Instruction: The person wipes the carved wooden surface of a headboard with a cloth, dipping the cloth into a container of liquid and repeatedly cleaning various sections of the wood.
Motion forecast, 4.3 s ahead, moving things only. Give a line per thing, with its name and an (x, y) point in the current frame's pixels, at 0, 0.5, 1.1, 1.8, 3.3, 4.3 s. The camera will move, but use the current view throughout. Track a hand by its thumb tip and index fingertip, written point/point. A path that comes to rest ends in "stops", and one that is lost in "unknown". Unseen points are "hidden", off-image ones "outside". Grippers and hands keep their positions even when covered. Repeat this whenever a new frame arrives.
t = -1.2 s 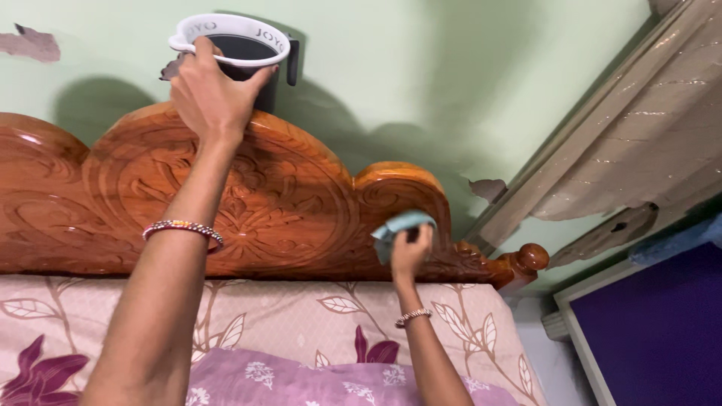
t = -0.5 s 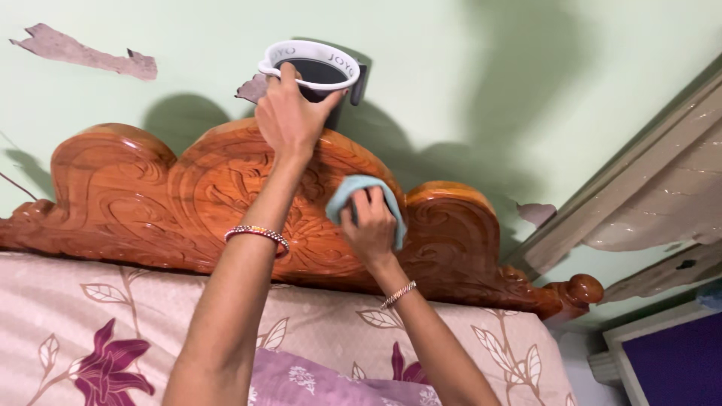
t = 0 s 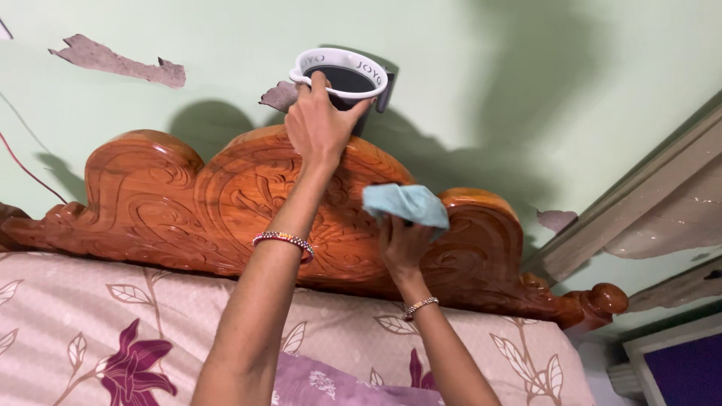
dark plastic mug with white rim: (342, 83) (341, 83) (342, 85) (341, 86) (345, 83) (353, 64)
light blue cloth: (406, 206) (389, 163) (386, 158) (378, 159) (368, 222) (364, 232)
left hand: (370, 100)/(322, 83) (371, 99)/(323, 86) (369, 101)/(322, 86) (370, 104)/(320, 86) (371, 101)/(324, 86) (377, 90)/(332, 70)
right hand: (383, 217)/(391, 201) (358, 175)/(366, 156) (360, 170)/(371, 152) (373, 171)/(384, 161) (348, 223)/(352, 218) (376, 240)/(375, 232)

